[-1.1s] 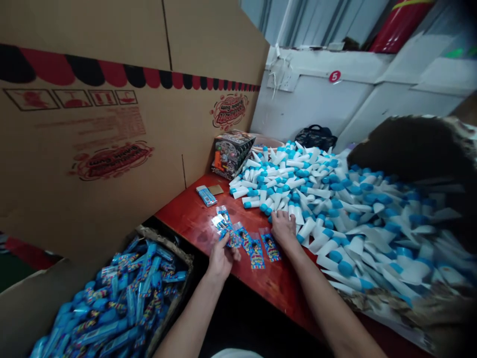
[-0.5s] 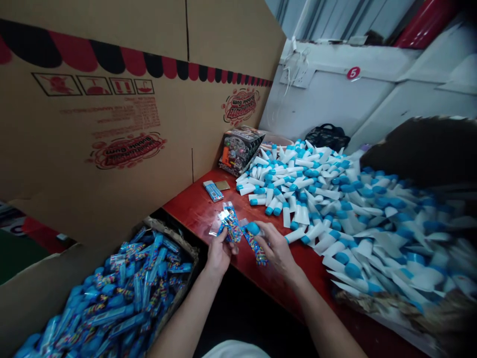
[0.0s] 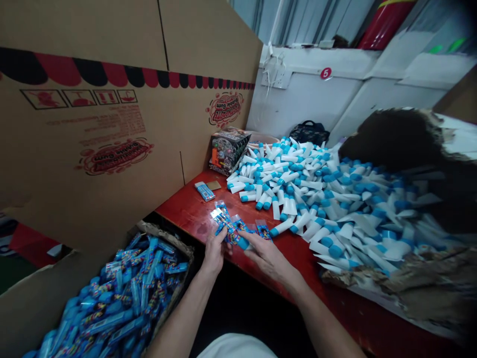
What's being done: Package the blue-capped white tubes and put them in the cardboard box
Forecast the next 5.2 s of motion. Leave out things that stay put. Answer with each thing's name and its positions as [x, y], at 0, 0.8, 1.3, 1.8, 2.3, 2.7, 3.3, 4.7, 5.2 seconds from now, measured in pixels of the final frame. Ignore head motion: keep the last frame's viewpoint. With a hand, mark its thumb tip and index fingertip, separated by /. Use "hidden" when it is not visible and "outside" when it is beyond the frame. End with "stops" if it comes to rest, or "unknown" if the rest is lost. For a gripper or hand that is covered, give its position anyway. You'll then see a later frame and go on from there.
blue-capped white tube: [247, 246] [254, 257] [256, 256] [258, 259] [259, 259] [259, 256] [259, 263] [268, 268] [264, 262]
blue printed wrapper sleeve: [231, 232] [239, 241] [241, 242] [238, 241] [241, 246] [246, 237] [246, 247] [255, 250] [252, 249]
left hand: [229, 226]/[230, 231] [236, 230]/[236, 227] [239, 230]/[239, 231] [233, 227]/[234, 226] [239, 230]/[240, 230] [240, 230]/[245, 231] [246, 233]/[253, 234] [254, 246]/[255, 253] [246, 242]/[250, 259]
right hand: [247, 251]/[237, 232] [251, 259]/[244, 236] [251, 256]/[244, 238] [253, 262]/[249, 239] [253, 262]/[247, 240] [254, 259]/[250, 244] [254, 267]/[249, 254] [263, 257]/[258, 262] [265, 267]/[259, 254]

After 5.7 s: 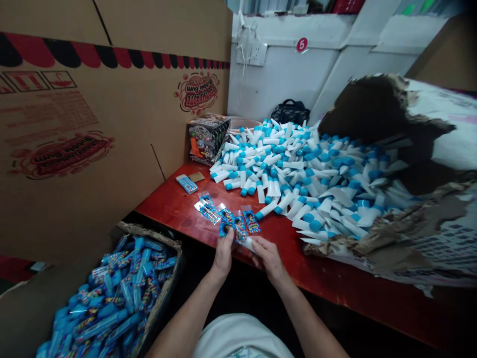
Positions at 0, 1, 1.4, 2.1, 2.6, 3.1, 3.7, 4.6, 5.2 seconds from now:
blue-capped white tube: [250, 245] [263, 229] [259, 224] [223, 258] [241, 245] [240, 243] [239, 245] [234, 247] [241, 244]
blue printed wrapper sleeve: [236, 235] [238, 243] [225, 235] [223, 233] stops
left hand: [231, 228]/[234, 232] [237, 232]/[239, 234] [223, 226]/[224, 234] [220, 225]/[221, 230] [216, 225]/[218, 230] [215, 225]/[216, 229] [217, 226]/[219, 224] [223, 231]/[230, 228] [222, 231]/[228, 228]
right hand: [252, 240]/[246, 241] [240, 238]/[241, 246] [257, 227]/[258, 225] [229, 265]/[223, 251] [243, 252]/[241, 238] [249, 250]/[241, 237] [243, 250]/[239, 237] [240, 254]/[234, 239] [242, 250]/[239, 241]

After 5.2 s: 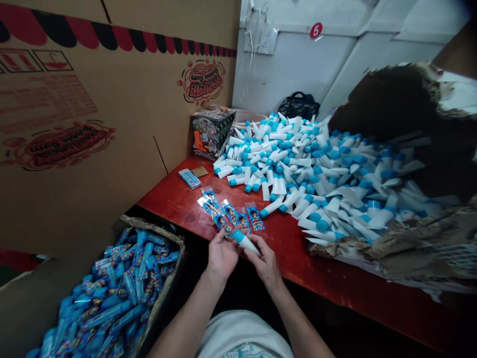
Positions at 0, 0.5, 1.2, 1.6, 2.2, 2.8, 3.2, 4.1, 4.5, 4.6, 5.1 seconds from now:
blue-capped white tube: [246, 243] [240, 241] [238, 232] [238, 227] [238, 232] [232, 227] [229, 233] [151, 246] stops
blue printed wrapper sleeve: [226, 228] [226, 224] [229, 217] [231, 217] [230, 222] [231, 225] [228, 232] [151, 246] stops
blue printed wrapper sleeve: [243, 221] [243, 221] [243, 221] [243, 221] [243, 221] [243, 221] [243, 221] [241, 223] [249, 232] [248, 231] [239, 225]
left hand: [226, 228]/[233, 225] [228, 228]/[236, 225] [234, 226]/[239, 223] [238, 227]/[244, 223] [237, 224]/[242, 221] [240, 229]/[245, 226] [230, 227]/[231, 227] [200, 243]/[199, 232] [247, 230]/[249, 228] [246, 230]/[247, 230] [235, 217]/[237, 234]
right hand: [246, 249]/[244, 239] [246, 248]/[241, 234] [242, 243]/[237, 224] [244, 241]/[240, 225] [244, 236]/[240, 222] [245, 236]/[242, 245] [237, 247]/[240, 254] [248, 230]/[247, 233] [254, 240]/[251, 238] [250, 241]/[250, 242] [250, 220]/[247, 233]

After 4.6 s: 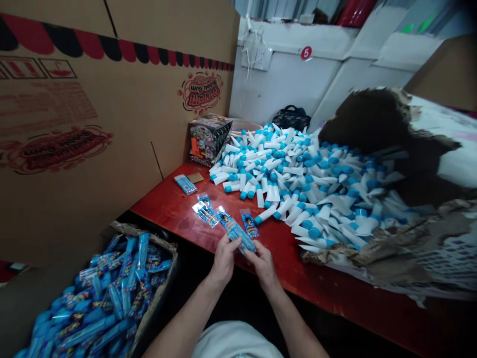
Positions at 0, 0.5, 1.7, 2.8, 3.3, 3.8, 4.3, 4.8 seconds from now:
blue-capped white tube: [266, 214] [266, 214] [243, 245] [227, 245] [226, 253] [225, 261] [221, 246] [199, 237]
blue printed wrapper sleeve: [243, 239] [234, 232] [224, 235] [202, 229] [206, 237] [211, 245] [213, 238] [195, 236]
left hand: [241, 237]/[242, 238] [230, 224]/[232, 241] [221, 226]/[225, 234] [216, 233]/[229, 231] unknown
right hand: [245, 248]/[244, 250] [245, 228]/[242, 241] [252, 250]/[242, 234] [236, 251]/[234, 245] unknown

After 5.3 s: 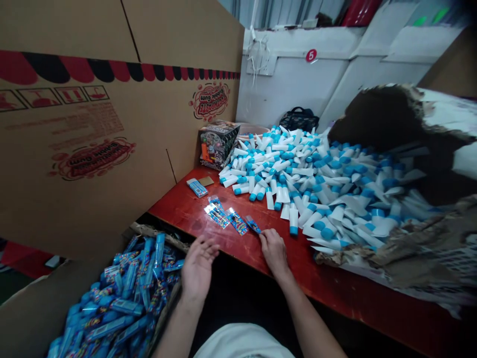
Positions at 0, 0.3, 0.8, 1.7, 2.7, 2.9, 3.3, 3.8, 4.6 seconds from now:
blue printed wrapper sleeve: [254, 226] [256, 237] [256, 239] [267, 222] [242, 219] [242, 219] [246, 227] [250, 227] [243, 226]
blue printed wrapper sleeve: [238, 222] [238, 222] [238, 222] [247, 225] [235, 219] [234, 220] [240, 220] [234, 215] [234, 215]
blue-capped white tube: [294, 220] [294, 220] [294, 220] [294, 220] [294, 220] [294, 220] [294, 220] [287, 219] [272, 218]
left hand: [202, 246]/[205, 238] [256, 238]/[258, 236] [258, 236]/[259, 238] [250, 215]/[246, 215] [221, 201]/[217, 194] [228, 209]/[229, 210] [243, 220]/[242, 224] [245, 215]/[243, 224] [237, 220]/[243, 225]
right hand: [262, 235]/[260, 238] [267, 240]/[264, 244] [263, 239]/[263, 249] [272, 219]/[270, 224] [244, 215]/[245, 221] [245, 216]/[245, 222] [249, 228]/[252, 237] [272, 217]/[273, 221] [273, 216]/[284, 199]

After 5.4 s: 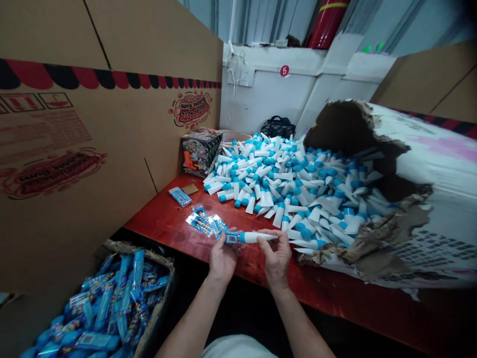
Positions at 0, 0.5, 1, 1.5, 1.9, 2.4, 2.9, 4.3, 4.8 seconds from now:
blue printed wrapper sleeve: [233, 238] [222, 226] [223, 231] [225, 237] hidden hidden hidden hidden hidden
blue printed wrapper sleeve: [218, 225] [218, 225] [218, 225] [218, 225] [218, 225] [217, 225] [217, 223] [244, 240] [239, 230]
blue-capped white tube: [256, 238] [238, 246] [231, 242] [226, 240] hidden hidden hidden hidden hidden
left hand: [226, 231]/[234, 230] [230, 231]/[234, 230] [226, 227]/[229, 226] [229, 237]/[231, 237] [139, 259]/[149, 247] [200, 249]/[202, 243] [207, 244]/[207, 241] [237, 232]/[236, 229] [238, 228]/[237, 232]
right hand: [259, 237]/[268, 234] [243, 252]/[240, 255] [238, 253]/[235, 254] [233, 254]/[231, 257] [229, 236]/[233, 235] [222, 233]/[226, 232] [221, 231]/[223, 230] [246, 233]/[238, 239] [237, 228]/[240, 240]

